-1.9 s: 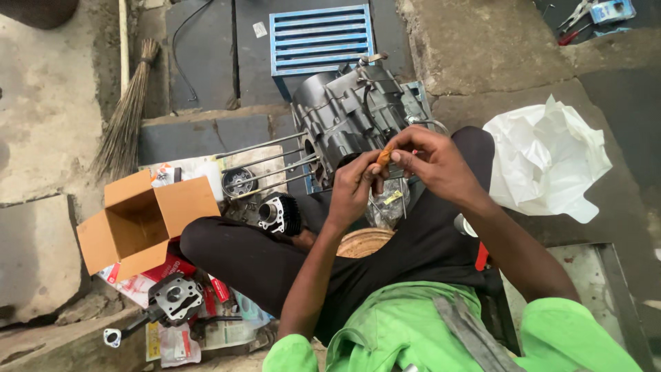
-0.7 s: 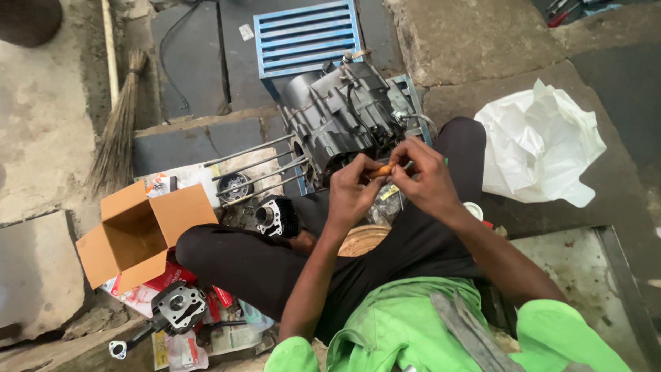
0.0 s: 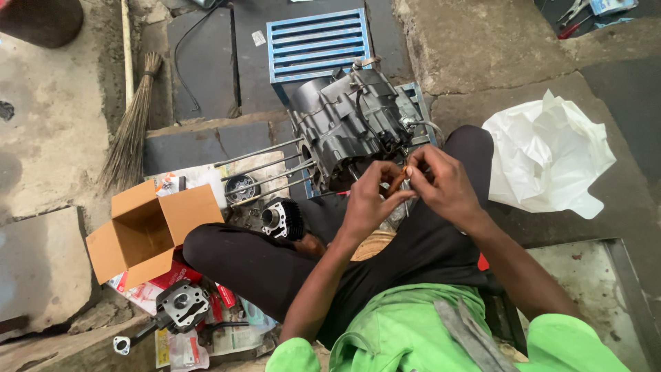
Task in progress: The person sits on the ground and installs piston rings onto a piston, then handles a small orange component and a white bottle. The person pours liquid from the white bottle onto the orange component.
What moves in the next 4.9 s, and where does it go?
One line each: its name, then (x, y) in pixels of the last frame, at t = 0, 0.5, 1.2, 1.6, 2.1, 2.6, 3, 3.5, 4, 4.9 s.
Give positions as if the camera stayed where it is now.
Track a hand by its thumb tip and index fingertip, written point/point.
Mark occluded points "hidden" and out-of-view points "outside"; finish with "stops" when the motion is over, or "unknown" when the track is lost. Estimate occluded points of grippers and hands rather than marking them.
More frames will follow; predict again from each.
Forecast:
left hand: (406, 184)/(393, 172) (411, 192)/(405, 178) (400, 187)/(396, 168) (397, 180)/(395, 167) (399, 179)/(399, 170) (392, 177)/(394, 178) (395, 178)/(398, 179) (401, 178)/(401, 183) (401, 178)/(404, 183) (409, 189)/(403, 172)
right hand: (410, 167)/(414, 164) (417, 178)/(424, 173) (408, 171)/(407, 165) (410, 168)/(413, 168) (408, 173)/(411, 171) (409, 176)/(407, 174) (409, 182)/(402, 176) (411, 190)/(405, 180) (414, 185)/(411, 182) (417, 173)/(414, 170)

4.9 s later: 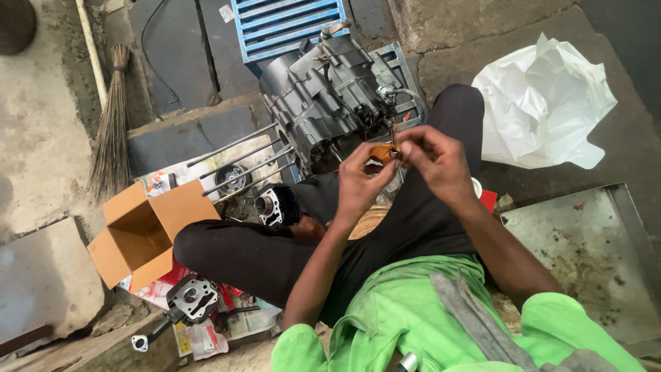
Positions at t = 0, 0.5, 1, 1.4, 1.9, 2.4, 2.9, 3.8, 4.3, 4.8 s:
orange paper wrapper: (381, 153) (397, 153) (398, 154) (408, 181) (390, 182) (372, 183) stops
steel piston pin: (395, 153) (407, 157) (407, 153) (439, 148) (476, 144) (447, 166) (403, 174) (336, 120) (294, 146) (223, 176)
left hand: (398, 163)/(390, 146) (401, 167)/(398, 149) (400, 161)/(397, 155) (400, 174)/(395, 168) (416, 180)/(403, 174) (442, 192)/(430, 162) (409, 191)/(403, 156) (339, 139)/(331, 98) (299, 161)/(293, 125) (261, 179)/(250, 153)
right hand: (403, 146)/(400, 143) (406, 147)/(407, 146) (410, 163)/(410, 150) (444, 151)/(443, 141) (492, 142)/(488, 143) (455, 174)/(461, 159) (566, 117)/(555, 123) outside outside unknown

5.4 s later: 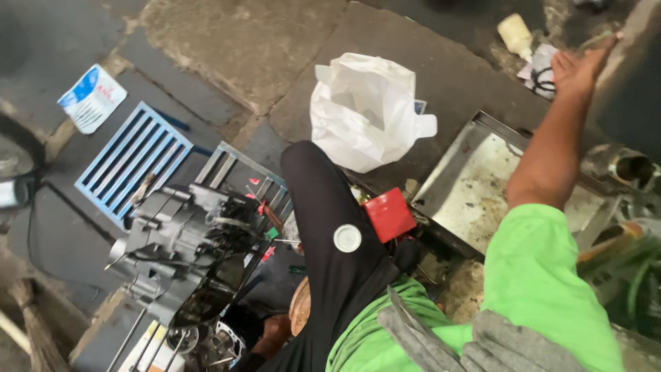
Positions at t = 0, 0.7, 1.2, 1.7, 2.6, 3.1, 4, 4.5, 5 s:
steel piston pin: hidden hidden hidden (177, 363) (188, 357) (203, 346) (180, 309) stops
white squeeze bottle: (515, 35) (542, 43) (562, 49) (599, 102) (458, 109) (479, 96) (159, 222) (120, 264) (108, 277)
left hand: (298, 311)/(293, 315) (301, 309)/(298, 316) (291, 314)/(291, 308) (193, 371)/(162, 353) (233, 335)/(212, 316) (265, 322)/(252, 299) (203, 310)/(157, 309) (198, 303)/(155, 301) (193, 304)/(154, 302)
right hand: (646, 5)/(593, 30) (542, 43)/(575, 34) (551, 75)/(583, 58) (558, 126)/(571, 108) (445, 122)/(458, 93) (454, 110)/(483, 91) (164, 320)/(95, 229) outside/(18, 332) outside/(6, 353)

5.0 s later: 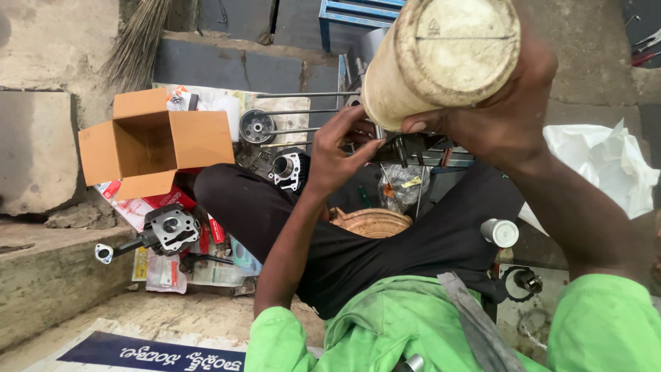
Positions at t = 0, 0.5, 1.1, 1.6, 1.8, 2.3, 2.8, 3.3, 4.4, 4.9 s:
steel piston pin: (379, 130) (378, 130) (377, 131) (373, 127) (365, 133) (349, 148) (335, 161) (321, 148) hidden hidden
white squeeze bottle: (439, 60) (434, 57) (435, 57) (448, 60) (433, 77) (426, 64) (468, 51) (481, 22) (349, 37) (342, 44)
left hand: (380, 141)/(374, 106) (379, 139)/(372, 105) (379, 140)/(373, 105) (375, 139)/(370, 100) (375, 139)/(369, 101) (366, 136)/(361, 96) (336, 162)/(332, 143) (321, 150)/(316, 128) (336, 112)/(338, 95) (335, 112)/(336, 94)
right hand: (405, 126)/(437, 23) (401, 117)/(437, 23) (400, 113)/(433, 18) (419, 111)/(459, 31) (419, 121)/(463, 37) (414, 100)/(441, 37) (511, 39)/(473, 21) (527, 17)/outside (332, 73)/(351, 10) (325, 78)/(340, 22)

